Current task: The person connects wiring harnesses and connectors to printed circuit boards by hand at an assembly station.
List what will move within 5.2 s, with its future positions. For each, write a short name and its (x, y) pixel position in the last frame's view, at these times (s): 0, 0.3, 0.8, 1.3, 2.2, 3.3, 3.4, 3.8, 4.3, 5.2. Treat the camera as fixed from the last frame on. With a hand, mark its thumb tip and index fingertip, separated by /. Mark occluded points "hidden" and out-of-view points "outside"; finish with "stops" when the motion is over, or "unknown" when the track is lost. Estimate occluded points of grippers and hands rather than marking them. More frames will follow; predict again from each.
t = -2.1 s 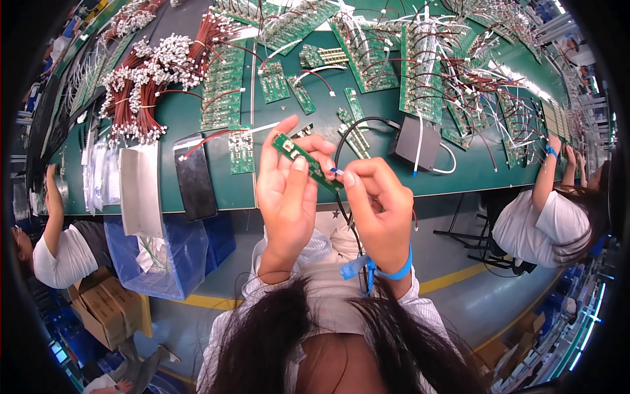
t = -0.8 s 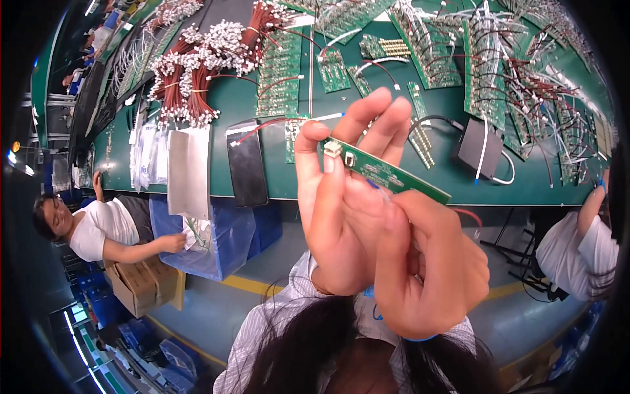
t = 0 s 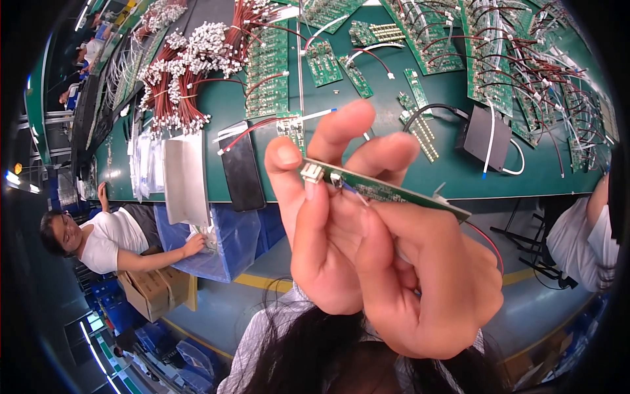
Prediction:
narrow green circuit board with white socket: (384, 190) (383, 187) (385, 185) (390, 188) (364, 170) (343, 89) (349, 83) (367, 103) (403, 115) (447, 193)
green circuit board with red wire and ribbon cable: hidden hidden hidden hidden hidden (401, 149) (414, 128) (387, 180) (445, 238) (414, 241)
left hand: (296, 195)/(274, 153) (300, 178)/(281, 142) (322, 191)/(299, 155) (327, 209)/(314, 153) (355, 198)/(312, 127) (344, 81)/(330, 25) (340, 75)/(320, 17) (350, 84)/(330, 5) (406, 119)/(402, 81) (431, 193)/(456, 166)
right hand: (376, 205)/(377, 202) (380, 197)/(381, 201) (378, 201)/(383, 208) (385, 201)/(390, 202) (397, 196)/(394, 192) (404, 231)/(401, 229) (388, 240)/(383, 238) (421, 202)/(429, 180) (472, 184)/(459, 158) (480, 117)/(465, 141)

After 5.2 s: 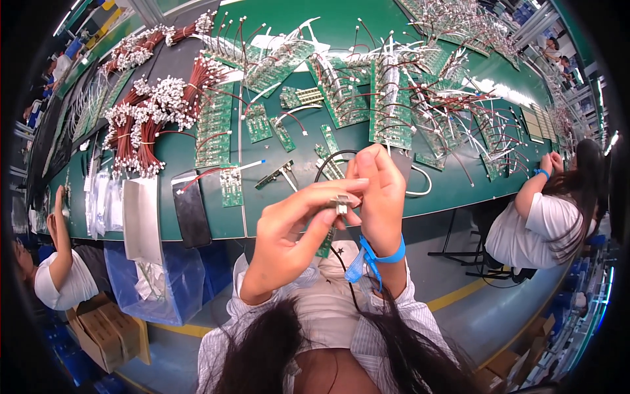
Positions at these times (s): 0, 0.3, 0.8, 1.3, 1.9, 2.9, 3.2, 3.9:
narrow green circuit board with white socket: (341, 204) (319, 193) (310, 193) (310, 172) (316, 175) (320, 187) (323, 187) (338, 211)
green circuit board with red wire and ribbon cable: (326, 243) (333, 250) (347, 234) (330, 226) (328, 208) (356, 199) (355, 200) (354, 207)
left hand: (329, 206)/(344, 186) (318, 195)/(328, 179) (307, 194)/(322, 173) (309, 183)/(310, 160) (315, 187)/(312, 163) (313, 198)/(312, 172) (312, 200)/(314, 172) (321, 219)/(328, 196)
right hand: (366, 153)/(359, 171) (358, 181)/(354, 179) (348, 198)/(351, 187) (362, 186)/(344, 189) (333, 189)/(345, 181) (327, 204)/(344, 201) (328, 204)/(350, 198) (332, 218)/(353, 214)

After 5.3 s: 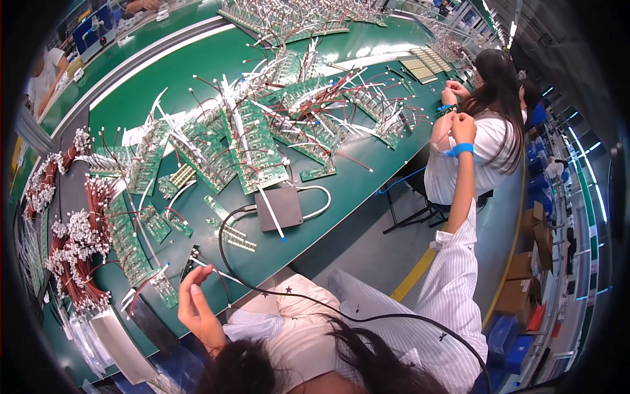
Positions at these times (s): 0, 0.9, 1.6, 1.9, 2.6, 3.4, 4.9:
green circuit board with red wire and ribbon cable: (318, 173) (318, 173) (322, 170) (341, 176) (233, 288) (246, 278) (292, 264)
narrow green circuit board with white socket: (228, 219) (228, 219) (228, 219) (228, 219) (228, 219) (228, 219) (196, 225)
left hand: (194, 285)/(199, 269) (188, 284)/(197, 271) (186, 299)/(193, 286) (191, 296)/(196, 284) (237, 294)/(231, 277) (254, 281)/(251, 267) (181, 224)/(178, 223)
right hand: (455, 113)/(453, 119) (440, 101)/(434, 101) (340, 162)/(344, 163) (362, 159)/(358, 163) (259, 274)/(252, 265) (273, 271)/(261, 264) (304, 237)/(298, 239)

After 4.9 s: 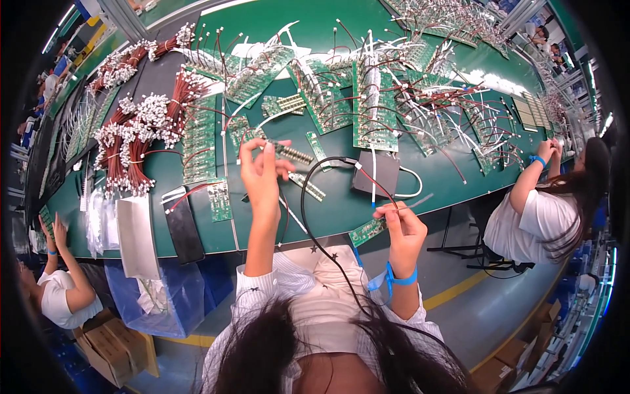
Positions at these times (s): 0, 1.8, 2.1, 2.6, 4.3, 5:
green circuit board with red wire and ribbon cable: (367, 231) (373, 247) (371, 247) (373, 247) stops
narrow green circuit board with white socket: (289, 153) (298, 205) (304, 202) (303, 204) (303, 217) (303, 214)
left hand: (273, 145)/(269, 144) (301, 205)/(310, 181) (307, 201)/(312, 173) (304, 194)/(318, 200) (321, 220)/(316, 229) (309, 217)/(315, 214)

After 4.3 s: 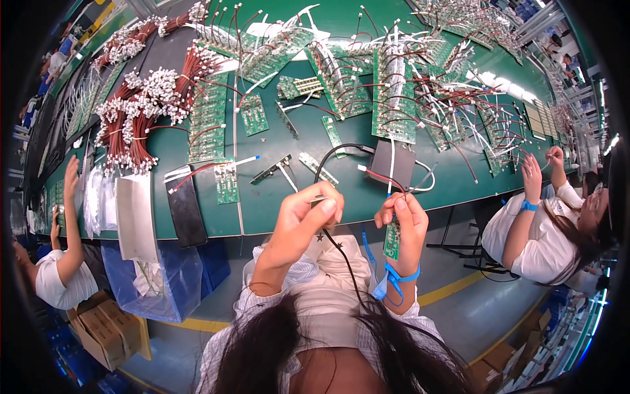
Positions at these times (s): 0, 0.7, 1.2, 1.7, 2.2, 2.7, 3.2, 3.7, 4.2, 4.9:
green circuit board with red wire and ribbon cable: (393, 238) (392, 238) (392, 238) (394, 238) (395, 238) (390, 241) (386, 241) (356, 237) (352, 231) (351, 245)
narrow green circuit board with white socket: (318, 203) (319, 201) (320, 208) (305, 189) (305, 155) (310, 185) (304, 186) (303, 205) (292, 196) (287, 194)
left hand: (340, 207)/(332, 216) (329, 204)/(333, 200) (330, 213)/(332, 212) (338, 200)/(332, 195) (318, 151)/(325, 137) (314, 176)/(336, 154) (311, 177)/(330, 155) (336, 195)/(325, 179) (316, 191)/(323, 191) (313, 193)/(327, 194)
right hand: (399, 200)/(388, 205) (400, 199)/(388, 205) (399, 199)/(387, 205) (401, 198)/(389, 205) (402, 200)/(390, 205) (398, 203)/(388, 206) (395, 204)/(384, 206) (369, 207)/(369, 203) (382, 201)/(364, 207) (338, 235)/(331, 229)

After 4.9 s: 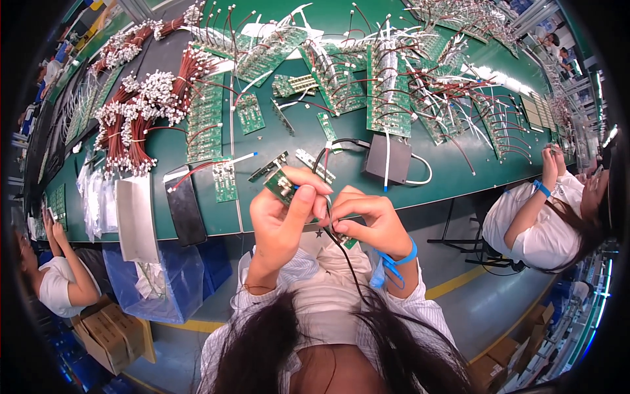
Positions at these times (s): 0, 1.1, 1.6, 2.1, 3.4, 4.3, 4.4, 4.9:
green circuit board with red wire and ribbon cable: (348, 238) (353, 205) (347, 197) (338, 199) (325, 230) hidden hidden hidden
narrow green circuit board with white socket: (283, 188) (299, 191) (318, 193) (312, 191) (307, 189) (303, 195) stops
left hand: (309, 187)/(322, 187) (291, 167)/(313, 163) (336, 185)/(335, 175) (336, 190)/(333, 178) (282, 168)/(300, 146) (280, 183)/(291, 165) (280, 184)/(291, 166) unknown
right hand: (335, 228)/(329, 223) (347, 199)/(347, 194) (355, 195)/(353, 190) (335, 221)/(335, 212) (327, 217)/(329, 217) (322, 217)/(323, 219) stops

